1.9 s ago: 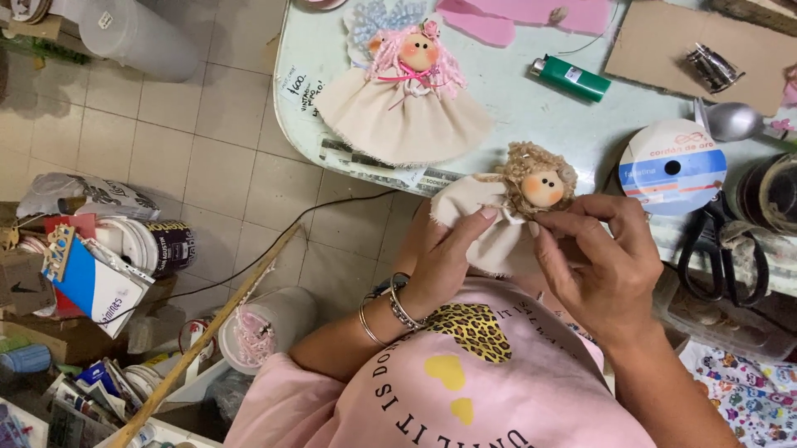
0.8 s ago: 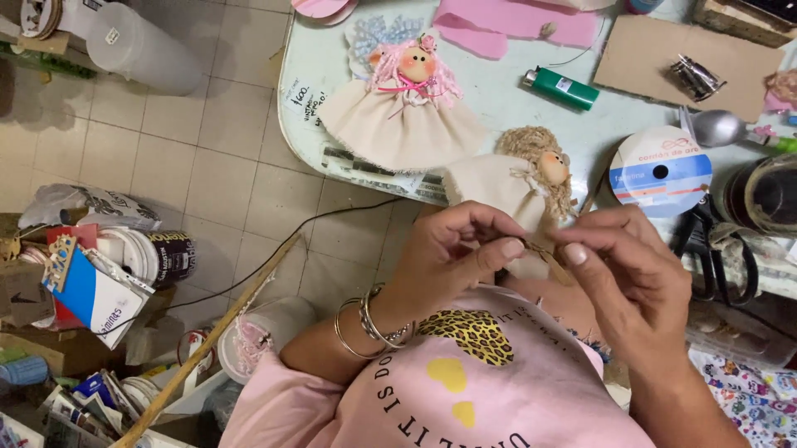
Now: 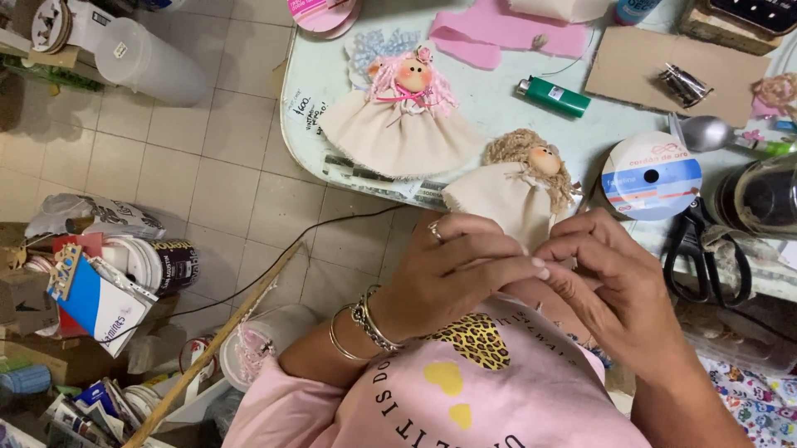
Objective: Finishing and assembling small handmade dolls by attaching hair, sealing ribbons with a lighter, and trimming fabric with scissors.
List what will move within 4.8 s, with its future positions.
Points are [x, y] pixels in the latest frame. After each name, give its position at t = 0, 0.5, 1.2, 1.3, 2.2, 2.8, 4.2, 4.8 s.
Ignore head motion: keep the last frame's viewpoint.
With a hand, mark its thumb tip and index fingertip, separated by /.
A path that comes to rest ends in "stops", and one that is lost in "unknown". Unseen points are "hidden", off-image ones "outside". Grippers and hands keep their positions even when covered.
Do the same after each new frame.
small brown ribbon bow: [530, 263] [537, 266] [540, 262] [540, 262] [540, 260] [542, 286] [555, 260] [560, 259]
left hand: [520, 274]/[541, 265] [515, 278]/[521, 273] [515, 267]/[520, 272] [515, 266]/[521, 274] [524, 263]/[535, 257] [528, 278]/[537, 285] [541, 277]/[550, 265] [535, 269]/[536, 256]
right hand: [540, 273]/[535, 263] [555, 284]/[549, 269] [542, 285]/[561, 273] [544, 285]/[560, 276] [548, 270]/[555, 257] [565, 272]/[555, 286] [564, 268]/[571, 260] [579, 278]/[600, 268]

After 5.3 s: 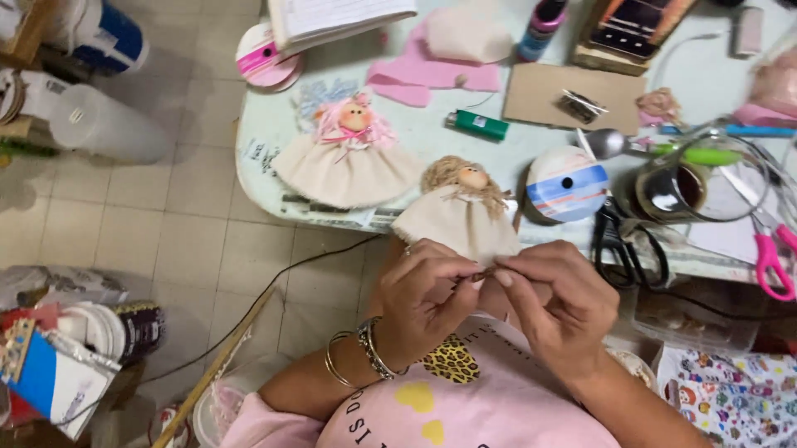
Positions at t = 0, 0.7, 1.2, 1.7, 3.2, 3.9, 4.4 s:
small brown ribbon bow: [489, 269] [494, 268] [505, 274] [507, 282] [501, 267] [506, 264] [510, 274]
left hand: [474, 282]/[474, 271] [484, 281]/[482, 269] [489, 282]/[495, 271] [487, 284]/[497, 277] [491, 282]/[495, 271] stops
right hand: [500, 278]/[506, 261] [503, 283]/[510, 268] [527, 280]/[526, 271] [533, 281]/[528, 275] [514, 279]/[518, 269] stops

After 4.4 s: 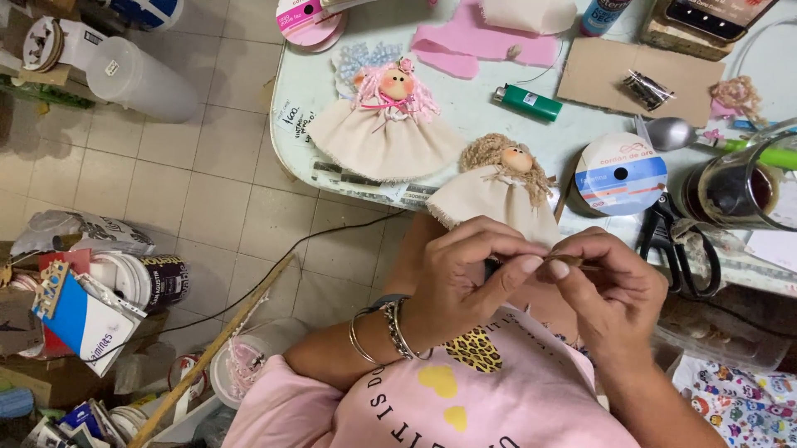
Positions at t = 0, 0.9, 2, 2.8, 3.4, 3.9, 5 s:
doll with curly light-brown hair: [498, 187] [498, 187] [515, 195] [530, 226] [521, 231] [518, 232] [523, 226]
small brown ribbon bow: [552, 260] [549, 260] [550, 229] [530, 231] [534, 233] [522, 238] [522, 230]
left hand: [535, 268]/[541, 254] [532, 262]/[545, 251] [507, 205]/[482, 138] [506, 243]/[508, 175] [511, 245]/[506, 189] [512, 243]/[500, 197] [513, 243]/[496, 197]
right hand: [557, 266]/[561, 259] [554, 274]/[552, 266] [562, 244]/[561, 238] [543, 240]/[551, 238] [549, 251]/[568, 231] [532, 265]/[544, 257] [524, 253]/[524, 251]

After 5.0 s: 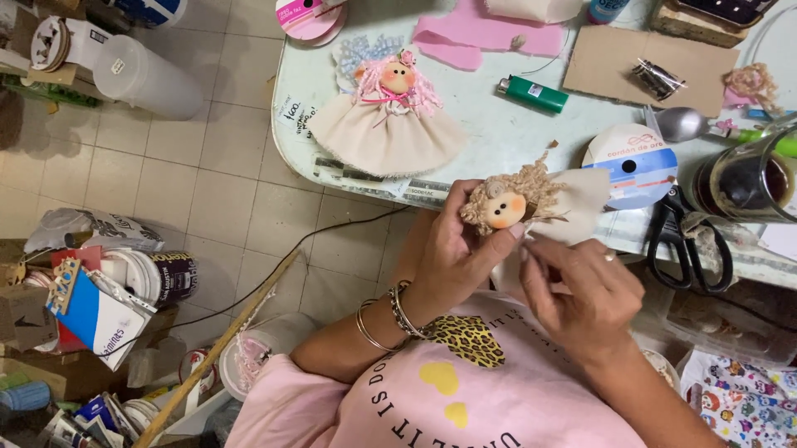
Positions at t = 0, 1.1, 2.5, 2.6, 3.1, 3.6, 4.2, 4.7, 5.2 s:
doll with curly light-brown hair: [529, 220] [545, 225] [461, 184] [464, 181] [455, 181] [455, 185] [458, 189] [468, 199] [476, 197]
small brown ribbon bow: [528, 224] [545, 229] [459, 172] [466, 167] [455, 163] [451, 172] [456, 177] [466, 187] [475, 182]
left hand: [518, 238]/[501, 191] [542, 247]/[517, 202] [447, 177]/[440, 146] [453, 175]/[445, 148] [443, 171]/[433, 141] [443, 174]/[431, 140] [447, 180]/[440, 153] [455, 190]/[451, 163] [462, 189]/[461, 160]
right hand: [530, 248]/[530, 246] [539, 247]/[541, 249] [722, 302]/[751, 286] [726, 288]/[744, 275] outside outside outside outside outside

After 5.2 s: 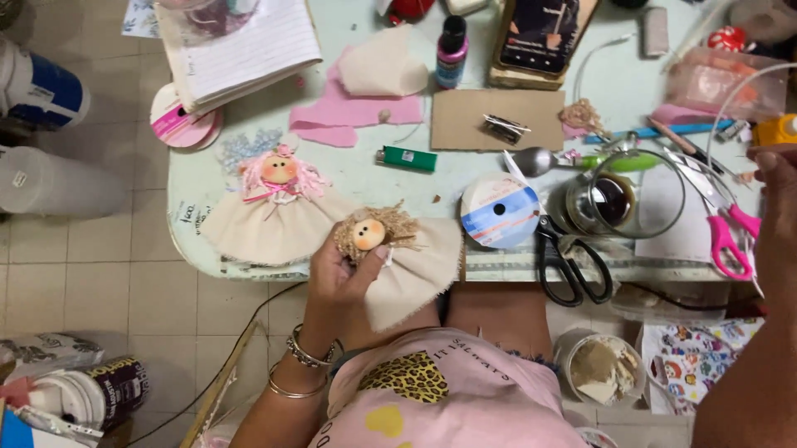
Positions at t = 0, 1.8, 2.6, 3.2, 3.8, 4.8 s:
glass mug of dark drink: [620, 195] [620, 195] [621, 205] [727, 386] [649, 318] [709, 292]
thin white looped cable: [735, 97] outside stops
right hand: [772, 156]/[753, 156] outside [572, 232]/[658, 178] [616, 346]/outside [755, 344]/[753, 353] outside

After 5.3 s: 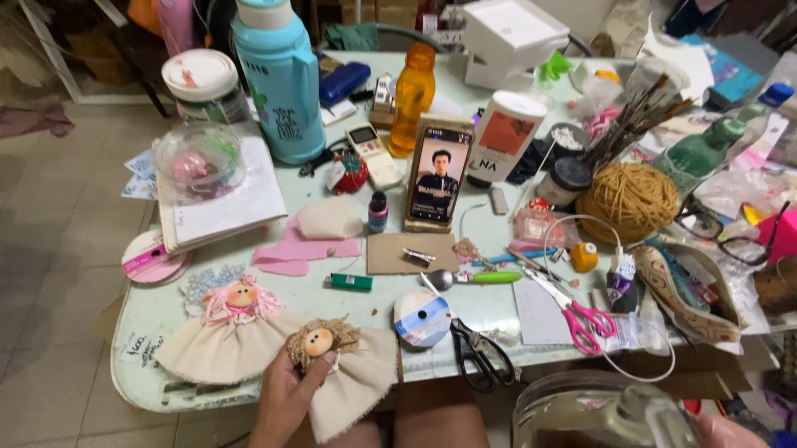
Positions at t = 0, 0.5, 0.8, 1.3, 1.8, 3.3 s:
doll with curly light-brown hair: [342, 371] [341, 371] [351, 364] [351, 366] [254, 422] outside
small brown ribbon bow: [340, 351] [339, 359] [348, 350] [350, 354] [254, 421] outside
glass mug of dark drink: [600, 369] [632, 342] [580, 318] hidden hidden [328, 246]
doll with pink hair: [230, 330] [230, 330] [230, 330] [230, 330] [230, 330] [169, 374]
doll with light-blue hair: [209, 284] [209, 284] [209, 284] [209, 284] [209, 284] [101, 392]
left hand: [330, 361]/[324, 340] [330, 367]/[320, 337] [335, 363]/[329, 335] [343, 358]/[331, 339] [238, 430]/[233, 391] outside

